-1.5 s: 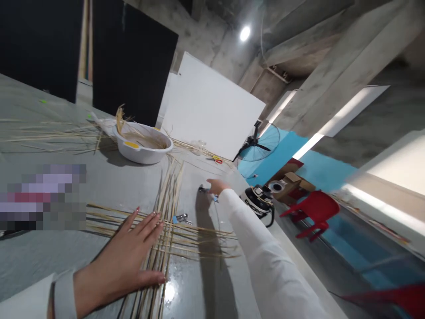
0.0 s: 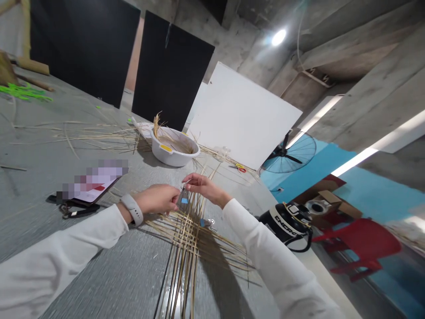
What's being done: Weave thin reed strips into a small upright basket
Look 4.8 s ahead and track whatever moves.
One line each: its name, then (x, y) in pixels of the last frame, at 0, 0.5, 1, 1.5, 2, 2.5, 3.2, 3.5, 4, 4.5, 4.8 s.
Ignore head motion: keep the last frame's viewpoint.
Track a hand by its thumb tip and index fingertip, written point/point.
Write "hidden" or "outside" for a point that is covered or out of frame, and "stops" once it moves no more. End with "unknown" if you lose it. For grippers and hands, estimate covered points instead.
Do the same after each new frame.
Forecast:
blue metal clip: (184, 197) (184, 201) (183, 208) (177, 204) (178, 206) (181, 205) stops
blue metal clip: (244, 212) (244, 212) (244, 212) (244, 212) (241, 209) (243, 210) (238, 212) (213, 241) (198, 244) (169, 237) (171, 234)
left hand: (177, 207)/(172, 207) (176, 206)/(176, 199) (175, 205)/(175, 200) (176, 203)/(171, 202) (179, 213)/(179, 208) (184, 234)/(187, 228) (211, 234)/(219, 197) (195, 251)/(210, 235) (181, 253)/(192, 239) (156, 246)/(161, 235) (156, 241)/(159, 236)
right hand: (185, 187)/(184, 183) (184, 192)/(185, 188) (178, 201)/(179, 198) (240, 197)/(240, 193) (241, 213)/(242, 208) (241, 214)/(242, 210) (235, 200)/(237, 207) (202, 221)/(211, 236) (204, 231)/(206, 247) (198, 282)/(192, 260) (202, 276)/(195, 267)

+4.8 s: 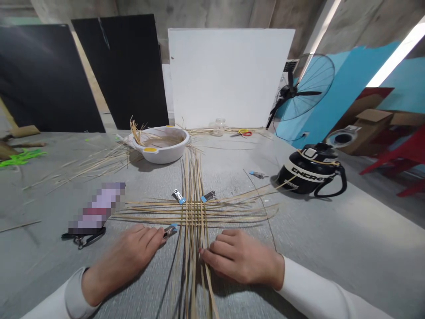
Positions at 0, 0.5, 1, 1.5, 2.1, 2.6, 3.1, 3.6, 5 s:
blue metal clip: (170, 231) (176, 231) (177, 234) (178, 238) stops
blue metal clip: (257, 175) (257, 175) (257, 175) (256, 176) (246, 156) (206, 254) (206, 247) (210, 238) hidden
right hand: (210, 262)/(202, 255) (211, 262)/(200, 255) (240, 245)/(222, 230) (257, 173)/(260, 170) (252, 162)/(252, 165) (217, 256)/(216, 255) (216, 251)/(211, 240) (220, 244)/(223, 247) (211, 229)/(212, 229)

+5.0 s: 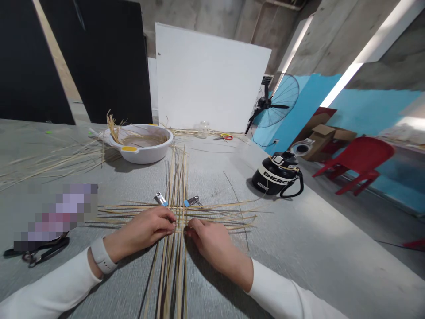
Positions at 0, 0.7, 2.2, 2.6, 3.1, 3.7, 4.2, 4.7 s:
blue metal clip: hidden hidden (205, 261) (203, 252) (202, 255) (200, 243) (198, 233) (194, 230)
left hand: (172, 230)/(176, 235) (168, 230)/(178, 231) (174, 242)/(189, 238) (173, 241)/(190, 234) stops

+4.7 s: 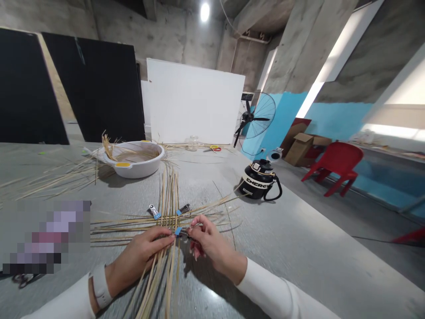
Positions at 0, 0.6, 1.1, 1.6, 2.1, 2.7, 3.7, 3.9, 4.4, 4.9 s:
woven reed strip base: (167, 226) (168, 225) (168, 223) (169, 226) (170, 222) (173, 176) (172, 163) stops
blue metal clip: (183, 209) (183, 209) (183, 209) (183, 209) (183, 209) (185, 188) (181, 173) stops
left hand: (165, 246)/(178, 239) (169, 253)/(176, 229) (162, 240)/(170, 233) (160, 243)/(164, 233) (163, 238)/(169, 229) (167, 175)/(168, 167) (172, 162)/(169, 162) stops
right hand: (187, 227)/(192, 226) (189, 224)/(190, 229) (202, 236)/(192, 228) (186, 264)/(174, 243) (178, 242)/(170, 236) (176, 166)/(182, 174) (173, 155)/(178, 159) stops

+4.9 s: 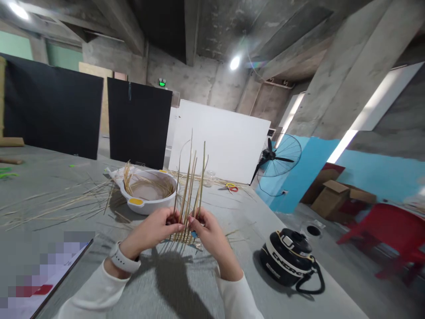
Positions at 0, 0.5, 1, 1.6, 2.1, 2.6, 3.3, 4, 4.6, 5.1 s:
blue metal clip: (194, 235) (191, 236) (194, 242) (194, 240) (196, 240) (196, 236) (197, 236) (196, 237) stops
left hand: (186, 225)/(182, 226) (180, 228)/(178, 226) (182, 235)/(182, 234) (184, 229)/(183, 230) (185, 223)/(186, 227) (186, 222)/(183, 228) (188, 222)/(186, 219) (187, 226)/(185, 219) (188, 224)/(190, 214) (189, 216)/(188, 219)
right hand: (189, 216)/(190, 221) (185, 222)/(184, 224) (184, 226)/(182, 226) (183, 223)/(177, 225) (189, 220)/(183, 218) (191, 218)/(187, 215) (192, 219)/(191, 223) (190, 220)/(190, 221) (192, 217)/(192, 214) (189, 219)/(188, 208)

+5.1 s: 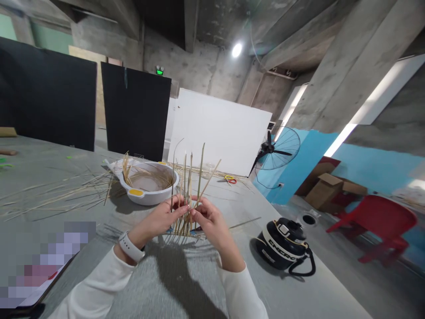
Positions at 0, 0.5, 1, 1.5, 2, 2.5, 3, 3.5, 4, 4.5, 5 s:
left hand: (190, 206)/(189, 209) (184, 200)/(183, 204) (187, 208)/(188, 208) (192, 211)/(192, 216) (191, 212)/(188, 214) (190, 213)/(185, 216) (193, 222)/(188, 226) (191, 212)/(188, 215) (190, 205)/(189, 208) (189, 206)/(189, 209) (190, 209)/(194, 207)
right hand: (191, 210)/(189, 199) (192, 209)/(191, 210) (193, 207)/(194, 211) (196, 206)/(199, 209) (196, 206)/(196, 207) (193, 208)/(191, 206) (192, 210)/(189, 208) (193, 209)/(190, 205) (197, 209)/(195, 214) (195, 212)/(188, 201) (192, 215)/(188, 198)

